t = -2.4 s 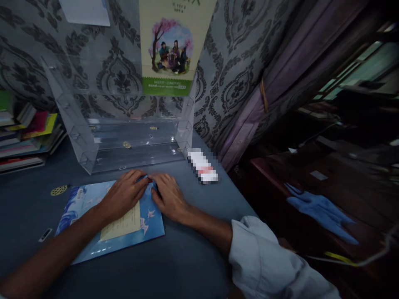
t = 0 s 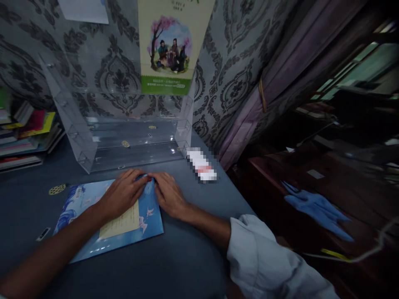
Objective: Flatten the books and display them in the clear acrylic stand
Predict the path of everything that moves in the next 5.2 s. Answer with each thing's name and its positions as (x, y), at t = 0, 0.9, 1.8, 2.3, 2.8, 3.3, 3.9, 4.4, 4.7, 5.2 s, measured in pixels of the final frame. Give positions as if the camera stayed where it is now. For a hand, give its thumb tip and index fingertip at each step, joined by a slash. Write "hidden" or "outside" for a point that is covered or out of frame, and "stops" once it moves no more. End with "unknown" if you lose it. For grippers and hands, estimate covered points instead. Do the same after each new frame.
left hand: (145, 184)/(150, 180) (145, 252)/(159, 226) (76, 205)/(86, 186) (59, 198)/(74, 177) (60, 197)/(75, 178) (65, 199)/(76, 180) (67, 199)/(77, 182) (70, 200)/(79, 185) (71, 201)/(79, 185) (74, 204)/(84, 187)
right hand: (155, 185)/(145, 177) (147, 188)/(143, 182) (147, 189)/(143, 181) (137, 196)/(131, 188) (68, 226)/(59, 217) (63, 283)/(35, 275) (141, 193)/(137, 177) stops

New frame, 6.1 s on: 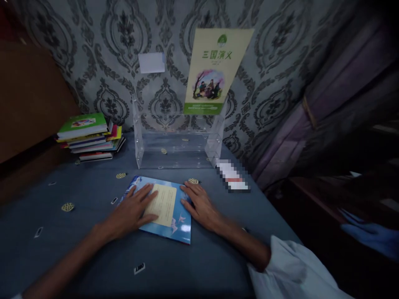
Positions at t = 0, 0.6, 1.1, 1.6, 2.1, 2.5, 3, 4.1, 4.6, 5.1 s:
blue paperback fairy tale book: (157, 204) (155, 213) (155, 209) (156, 205) (173, 210) (163, 188) (169, 189) (171, 198) stops
left hand: (154, 217)/(158, 192) (154, 249)/(165, 217) (150, 226)/(154, 218) (145, 215)/(146, 220) (145, 205)/(136, 223) (130, 166)/(137, 186) (151, 173)/(153, 177) (157, 181)/(158, 178) (158, 182)/(160, 174) (158, 182)/(159, 174)
right hand: (182, 200)/(179, 187) (185, 215)/(182, 198) (189, 213)/(182, 204) (188, 221)/(181, 208) (186, 217)/(181, 208) (182, 205)/(178, 206) (188, 197)/(179, 199) (189, 199)/(185, 184) (182, 181)/(175, 177) (182, 178)/(178, 171)

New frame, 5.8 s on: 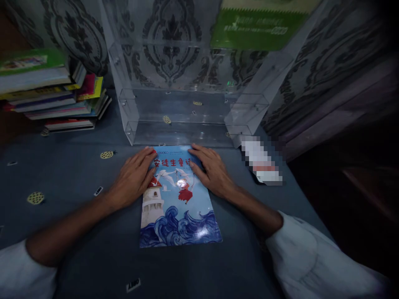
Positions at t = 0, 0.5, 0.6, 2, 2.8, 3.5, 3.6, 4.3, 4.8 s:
right hand: (190, 163)/(186, 153) (190, 163)/(185, 152) (190, 163)/(185, 152) (190, 163)/(185, 152) (189, 163)/(184, 153) (194, 181)/(188, 163) (194, 185)/(188, 166) (195, 186)/(189, 170) (195, 186)/(189, 171)

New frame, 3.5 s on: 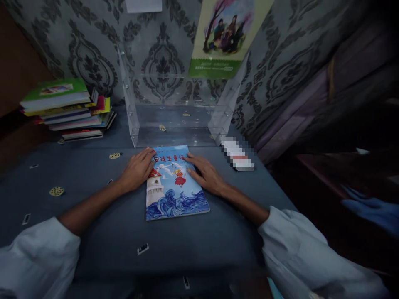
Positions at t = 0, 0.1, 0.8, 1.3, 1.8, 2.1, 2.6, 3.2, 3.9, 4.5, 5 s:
left hand: (153, 162)/(156, 154) (153, 161)/(157, 154) (153, 162)/(156, 153) (153, 161)/(155, 153) (152, 162)/(156, 154) (153, 162)/(156, 154) (153, 162)/(155, 154) (153, 161)/(156, 153) (164, 159)/(166, 152) (180, 154)/(186, 147) (180, 155)/(187, 149)
right hand: (187, 170)/(182, 158) (188, 173)/(182, 160) (188, 174)/(183, 162) (189, 173)/(183, 163) (189, 174)/(182, 165) (189, 173)/(183, 166) (189, 173)/(184, 166) (191, 174)/(185, 166) (194, 171)/(188, 168) stops

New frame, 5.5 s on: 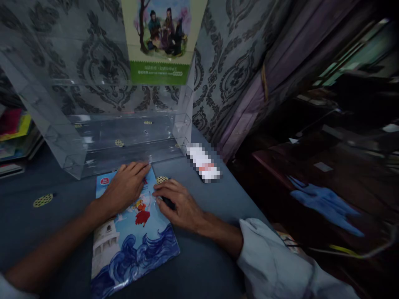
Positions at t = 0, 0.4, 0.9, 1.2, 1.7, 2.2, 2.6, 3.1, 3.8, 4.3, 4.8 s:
left hand: (141, 178)/(153, 168) (146, 179)/(151, 168) (147, 184)/(154, 174) (154, 212)/(161, 197) (167, 265)/(176, 245) (163, 260)/(175, 242) (161, 260)/(173, 241) (160, 265)/(173, 244) (162, 263)/(174, 241) (161, 263)/(171, 241) (160, 265)/(170, 240)
right hand: (156, 200)/(150, 198) (159, 195)/(151, 194) (161, 191)/(152, 189) (163, 187)/(155, 182) (163, 189)/(154, 187) (161, 192)/(153, 190) (160, 194)/(151, 191) (154, 197)/(145, 194) (146, 180)/(140, 171) stops

